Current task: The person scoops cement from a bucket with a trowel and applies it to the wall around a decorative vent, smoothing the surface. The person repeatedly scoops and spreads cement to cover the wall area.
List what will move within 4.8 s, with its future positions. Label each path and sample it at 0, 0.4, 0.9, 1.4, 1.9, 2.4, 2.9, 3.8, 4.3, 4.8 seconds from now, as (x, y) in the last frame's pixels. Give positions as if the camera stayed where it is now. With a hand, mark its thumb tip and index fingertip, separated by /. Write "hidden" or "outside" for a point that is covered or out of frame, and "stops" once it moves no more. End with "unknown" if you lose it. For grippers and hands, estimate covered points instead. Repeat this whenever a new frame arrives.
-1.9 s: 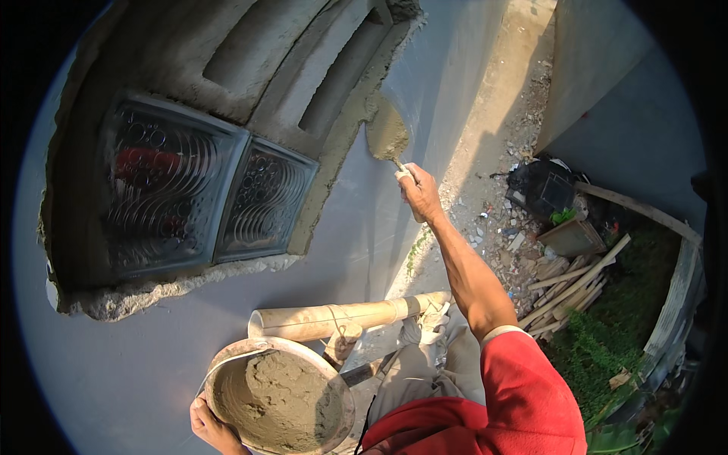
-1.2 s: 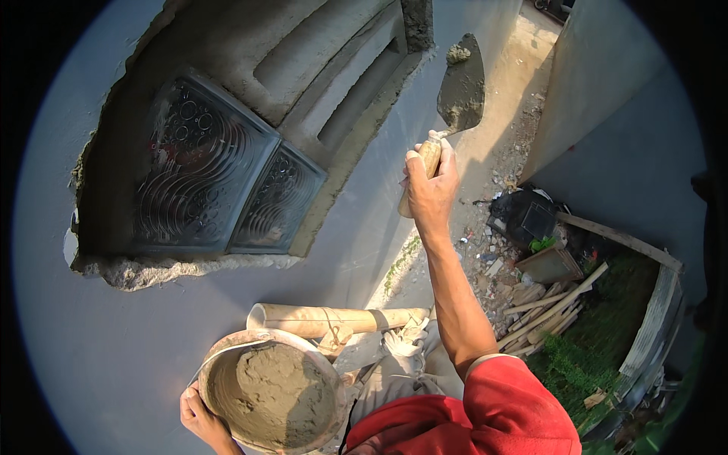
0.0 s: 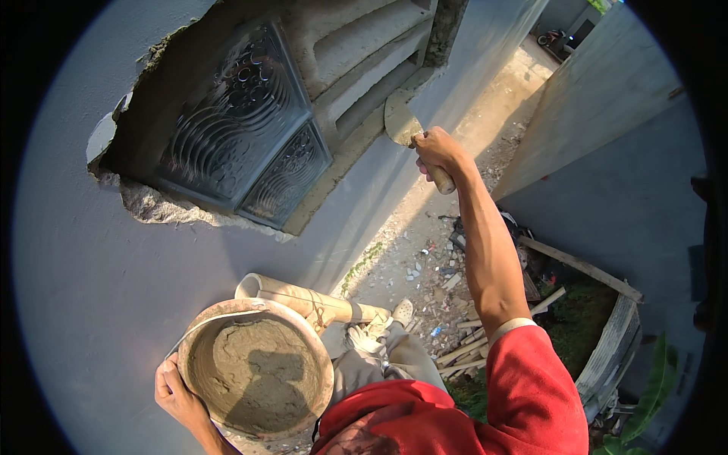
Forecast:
wooden-handled trowel: (412, 134) (424, 128) (401, 152) (386, 189) (377, 191) (402, 176) (377, 165) (409, 157) (378, 192) (380, 205)
bucket of cement: (256, 369) (257, 367) (258, 366) (257, 364) (257, 365) (255, 365) (239, 376) (244, 373) (253, 366) (258, 364)
right hand: (416, 137)/(420, 155) (430, 131)/(429, 147) (403, 155)/(412, 173) (398, 193)/(402, 208) (383, 199)/(394, 215) (408, 193)/(404, 203) (390, 180)/(388, 183) (410, 166)/(402, 175) (385, 207)/(382, 214) (391, 212)/(404, 222)

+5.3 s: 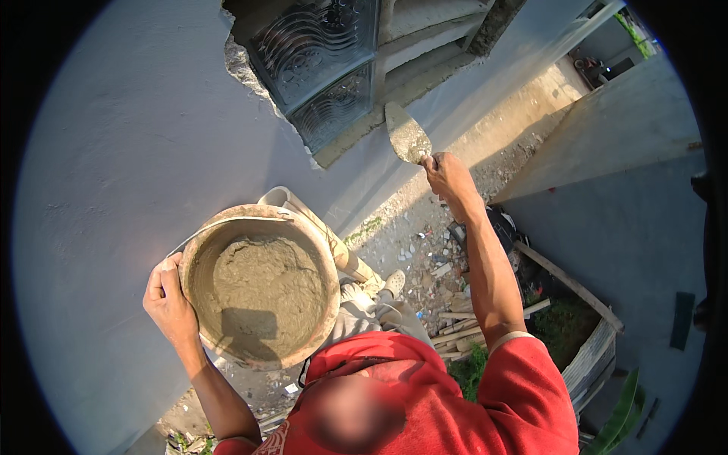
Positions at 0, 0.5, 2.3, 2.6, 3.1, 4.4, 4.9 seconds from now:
wooden-handled trowel: (417, 149) (428, 139) (335, 262) (332, 300) (327, 328) (321, 311) (323, 341)
left hand: (167, 260)/(180, 257) (166, 262)/(181, 260) (179, 264)/(192, 257) (182, 259)/(193, 252) (179, 257)/(190, 250) (177, 253)/(186, 244) (174, 254)/(184, 248)
right hand: (423, 158)/(434, 177) (441, 147)/(449, 156) (399, 293)/(406, 272) (380, 332)/(383, 314) (354, 340)/(369, 332) (357, 322)/(370, 307) (356, 340)/(373, 354)

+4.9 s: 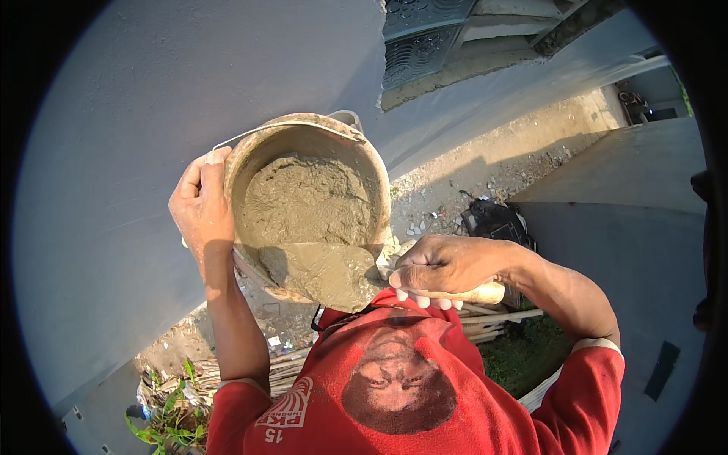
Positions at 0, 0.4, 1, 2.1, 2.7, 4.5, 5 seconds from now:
wooden-handled trowel: (364, 276) (456, 175) (575, 104) (514, 92) (506, 96) (519, 91) (517, 84)
bucket of cement: (307, 208) (300, 211) (290, 220) (280, 219) (284, 217) hidden hidden
left hand: (216, 153)/(227, 152) (204, 159)/(220, 165) (192, 165)/(208, 175) (192, 173)/(178, 169) (195, 174)/(186, 173) unknown
right hand: (404, 279)/(411, 300) (484, 238)/(461, 218) (546, 94)/(549, 92) (511, 97)/(500, 94) (501, 117)/(493, 102) (526, 99)/(520, 112) (517, 87)/(515, 102)

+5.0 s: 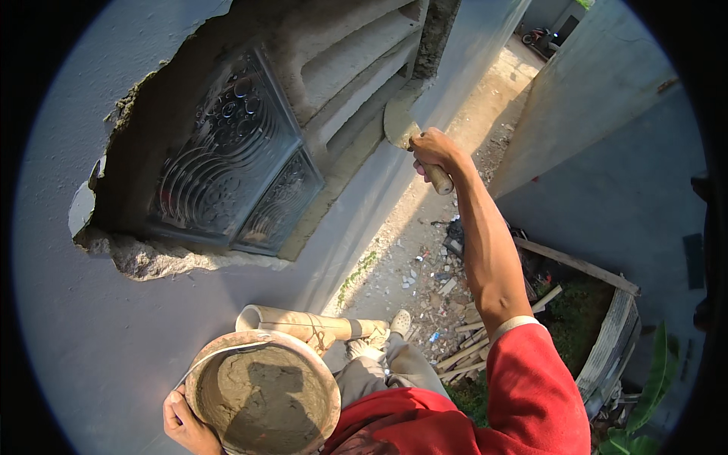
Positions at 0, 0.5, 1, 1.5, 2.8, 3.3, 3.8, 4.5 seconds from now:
wooden-handled trowel: (409, 139) (427, 157) (422, 150) (409, 157) (424, 148) (434, 124) (412, 176) (390, 167)
right hand: (411, 143)/(417, 160) (429, 165)/(425, 179) (417, 156)/(416, 166) (419, 164)/(405, 172) (437, 157)/(443, 175) (444, 131)/(450, 150) (434, 177)/(439, 196) (394, 179)/(386, 187)

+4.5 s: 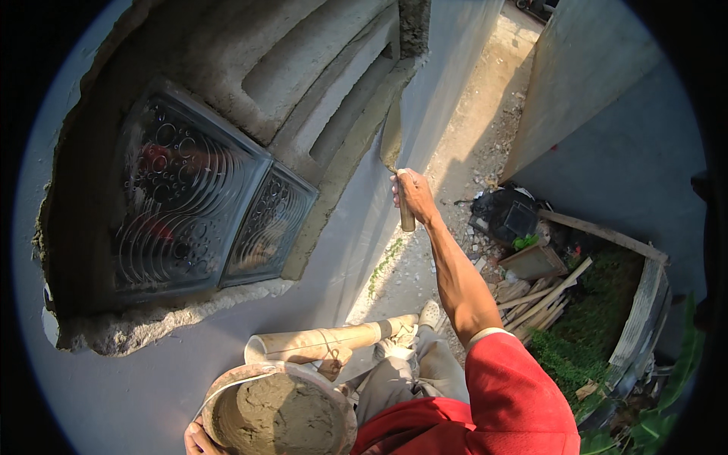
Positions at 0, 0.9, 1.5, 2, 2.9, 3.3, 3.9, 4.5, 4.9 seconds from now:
wooden-handled trowel: (394, 159) (402, 194) (442, 100) (438, 116) (393, 256) (329, 407) (332, 417) (342, 402) (341, 436)
bucket of cement: (280, 414) (280, 416) (280, 414) (280, 413) (278, 374) (289, 398) (286, 420) (280, 434) (280, 430)
right hand: (400, 172)/(393, 182) (416, 209)/(417, 213) (460, 103)/(471, 112) (445, 122)/(441, 137) (411, 302)/(408, 302) (388, 428)/(373, 402) (384, 420)/(380, 407) (404, 428)/(399, 412) outside/(387, 441)

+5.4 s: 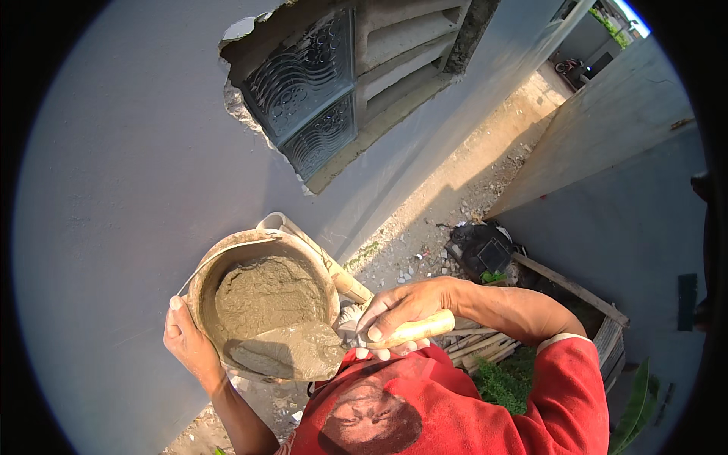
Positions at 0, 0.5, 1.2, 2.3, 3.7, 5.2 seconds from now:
wooden-handled trowel: (332, 347) (440, 163) (462, 96) (459, 104) (400, 232) (314, 199)
bucket of cement: (264, 306) (263, 311) (252, 312) (248, 306) (257, 318) (260, 310)
left hand: (174, 296)/(196, 298) (170, 298)/(193, 309) (164, 312)/(169, 314) (159, 314)/(163, 315) (162, 304)/(182, 310) (165, 294)/(180, 305)
right hand: (373, 341)/(366, 354) (449, 200)/(429, 179) (447, 96)/(449, 99) (448, 109)/(446, 115) (401, 254)/(402, 252) (319, 197)/(331, 190)

